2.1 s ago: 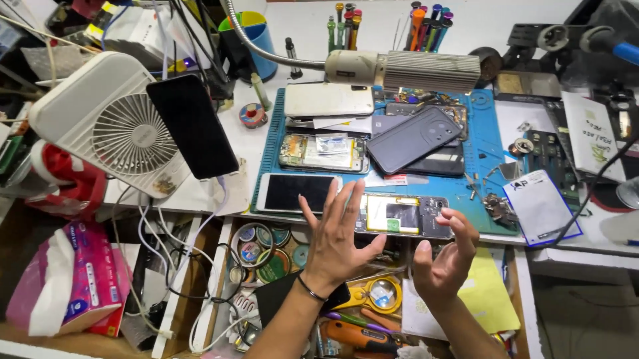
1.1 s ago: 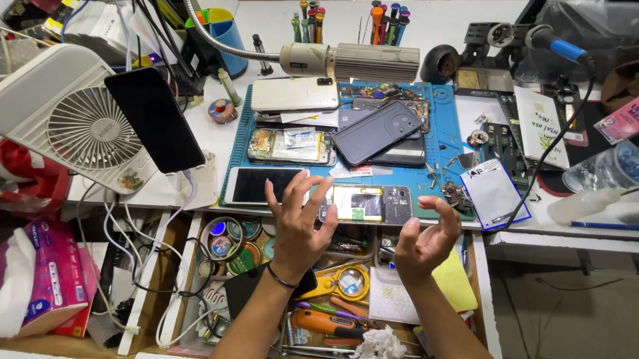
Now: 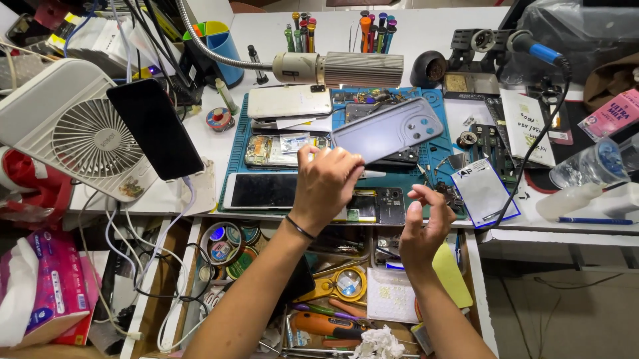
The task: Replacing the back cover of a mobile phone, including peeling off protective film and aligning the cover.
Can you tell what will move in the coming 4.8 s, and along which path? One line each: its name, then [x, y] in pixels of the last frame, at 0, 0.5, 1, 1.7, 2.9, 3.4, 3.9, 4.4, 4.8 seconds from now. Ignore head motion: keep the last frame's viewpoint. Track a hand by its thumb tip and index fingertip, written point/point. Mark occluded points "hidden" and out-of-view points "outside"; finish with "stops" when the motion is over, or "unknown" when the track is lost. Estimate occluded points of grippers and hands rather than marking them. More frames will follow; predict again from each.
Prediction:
dark protective phone case: [387, 132] [469, 200] [451, 202] [430, 196] [395, 179] [378, 140] [380, 146] stops
gold phone back cover with dark inner side: [397, 158] [397, 158] [380, 149] [383, 131] [470, 190] [463, 196] [384, 215] [338, 208] [371, 199]
left hand: [363, 168]/[363, 165] [368, 163]/[375, 128] [359, 174]/[371, 129] [365, 165]/[359, 110] [366, 169]/[366, 167] [364, 121]/[365, 123] [354, 198]/[366, 188] [327, 211]/[330, 201] [326, 228]/[348, 208]
right hand: [415, 204]/[414, 189] [444, 213]/[459, 209] [428, 220]/[440, 213] [424, 213]/[430, 199] [460, 213]/[439, 181] [470, 220]/[448, 182] [413, 217]/[364, 227] [348, 248]/[367, 211] [383, 220]/[374, 188]

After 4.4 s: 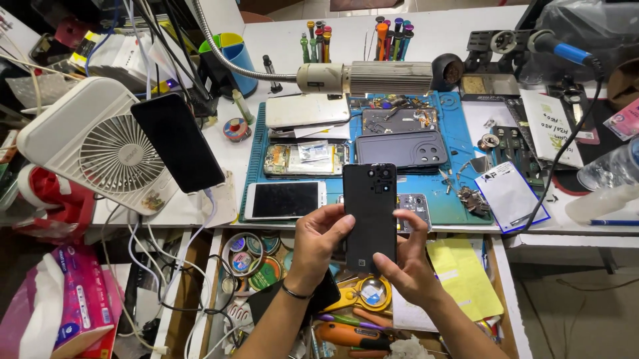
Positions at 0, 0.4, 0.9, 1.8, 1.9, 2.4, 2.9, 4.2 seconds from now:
gold phone back cover with dark inner side: [370, 217] [404, 209] [459, 192] [461, 192] [461, 192] [459, 193] [458, 193] [379, 221]
left hand: [352, 219]/[354, 209] [357, 238]/[375, 216] [367, 239]/[381, 223] [369, 239]/[382, 225] [369, 239]/[382, 225] [369, 238]/[382, 224] [370, 239]/[382, 225] [354, 219]/[358, 215]
right hand: [376, 256]/[394, 218] [411, 228]/[399, 195] [468, 203]/[422, 180] [476, 205]/[423, 183] [474, 206]/[422, 183] [475, 206]/[422, 183] [470, 206]/[421, 184] [394, 232]/[391, 200]

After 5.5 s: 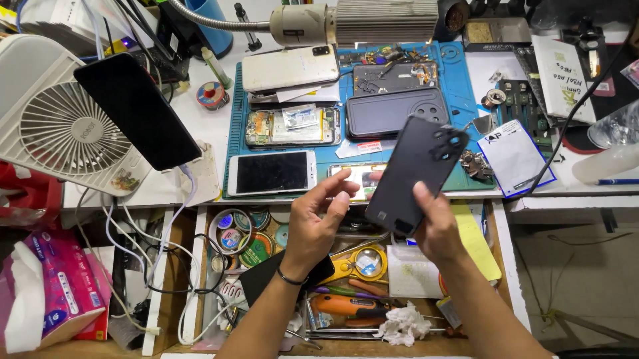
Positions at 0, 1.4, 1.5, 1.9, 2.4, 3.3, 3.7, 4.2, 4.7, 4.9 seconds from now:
gold phone back cover with dark inner side: [417, 176] [473, 154] [474, 153] [465, 157] [437, 173] [452, 177] [523, 172] [485, 161] [477, 156] [477, 155]
orange and black rotary tool: [349, 305] [398, 308] [401, 309] [371, 289] [369, 200] [364, 221] [361, 217] [361, 218] [371, 206] [377, 208]
left hand: [346, 194]/[350, 169] [384, 321]/[416, 298] [392, 319]/[421, 287] [369, 284]/[378, 215] [401, 198]/[382, 182] [378, 199]/[372, 183] [367, 216]/[363, 178] [371, 217]/[363, 163] [377, 215]/[374, 160] [382, 217]/[381, 156]
right hand: [413, 175]/[387, 174] [464, 170]/[443, 145] [467, 168]/[443, 143] [464, 168]/[431, 146] [430, 183]/[413, 161] [450, 180]/[439, 173] [530, 170]/[531, 171] [488, 170]/[477, 152] [468, 164]/[449, 145] [463, 165]/[445, 148]

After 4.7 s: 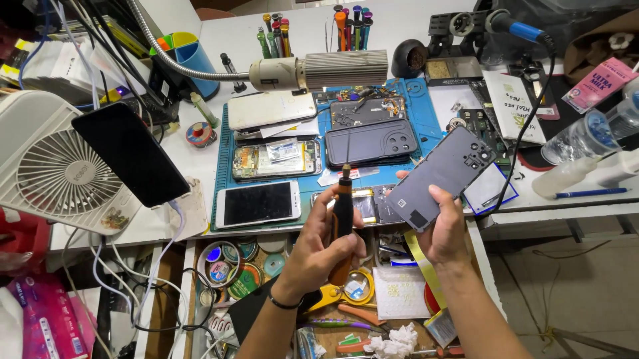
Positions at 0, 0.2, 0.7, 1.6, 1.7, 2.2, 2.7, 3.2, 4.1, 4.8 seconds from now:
gold phone back cover with dark inner side: [439, 178] [440, 178] [416, 186] [419, 191] [460, 201] [510, 227] [470, 174] [436, 176] [397, 191] [410, 192]
orange and black rotary tool: [342, 227] [344, 228] [345, 223] [336, 222] [329, 221] [328, 219] [329, 229] [376, 305] [355, 309] [355, 309]
left hand: [353, 237]/[347, 186] [356, 238]/[353, 183] [365, 230]/[361, 202] [359, 227]/[350, 203] [350, 227]/[338, 203] [351, 224]/[338, 203] [338, 244]/[345, 211] [378, 319]/[378, 296] [372, 222]/[378, 214] [381, 224]/[381, 221]
right hand: [431, 186]/[416, 170] [428, 187]/[412, 172] [410, 201]/[383, 182] [417, 207]/[395, 191] [452, 207]/[456, 201] [499, 258]/[506, 257] [466, 190]/[464, 167] [435, 192]/[420, 166] [380, 207]/[389, 174] [383, 232]/[393, 187]

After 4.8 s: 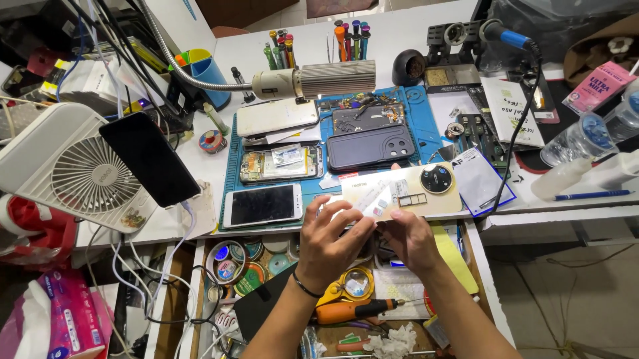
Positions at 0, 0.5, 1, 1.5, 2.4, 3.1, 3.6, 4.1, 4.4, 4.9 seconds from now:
gold phone back cover with dark inner side: [401, 193] [392, 199] [389, 200] [385, 201] [379, 203] [374, 208] [368, 215] [371, 210] stops
taped SIM cards: [379, 207] [373, 214] [369, 216] [368, 217] [364, 219] hidden hidden [286, 197] [271, 202] [265, 204]
left hand: [374, 223]/[373, 220] [368, 229]/[366, 225] [363, 224]/[359, 225] [361, 221]/[359, 223] [363, 233]/[362, 223] [351, 223]/[351, 224] [335, 214]/[338, 219] [279, 193]/[283, 195] [265, 195]/[266, 197] [259, 196]/[260, 196]
right hand: [377, 231]/[388, 189] [366, 234]/[377, 215] [372, 227]/[369, 215] [374, 228]/[361, 217] [365, 221]/[354, 220] [367, 234]/[349, 233] [364, 237]/[345, 235] [370, 230]/[348, 228] stops

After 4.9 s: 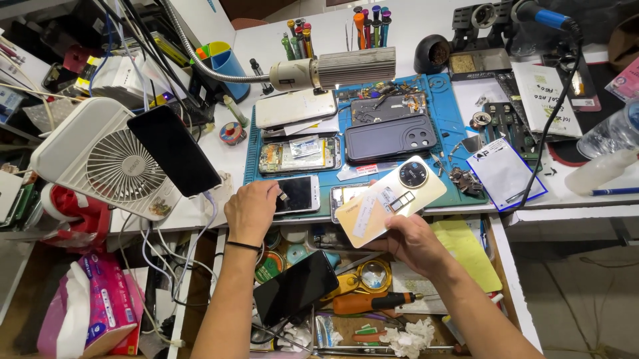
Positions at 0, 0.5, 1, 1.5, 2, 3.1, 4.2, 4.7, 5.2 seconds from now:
gold phone back cover with dark inner side: [389, 201] [387, 205] [385, 206] [385, 205] [383, 209] [374, 227] [378, 230] [382, 224] [380, 245]
left hand: [276, 187]/[278, 188] [304, 184]/[306, 170] [364, 202]/[364, 184] [400, 246]/[379, 193] [356, 215]/[379, 205] [360, 208]/[361, 207] [357, 207]/[356, 212] [354, 203]/[356, 206] [349, 200]/[351, 183]
right hand: [386, 220]/[365, 219] [383, 224]/[367, 227] [391, 215]/[384, 216] [397, 215]/[373, 209] [404, 212]/[379, 198] [373, 219]/[376, 250] [385, 207]/[364, 226] [415, 194]/[370, 194] [372, 217]/[369, 224]

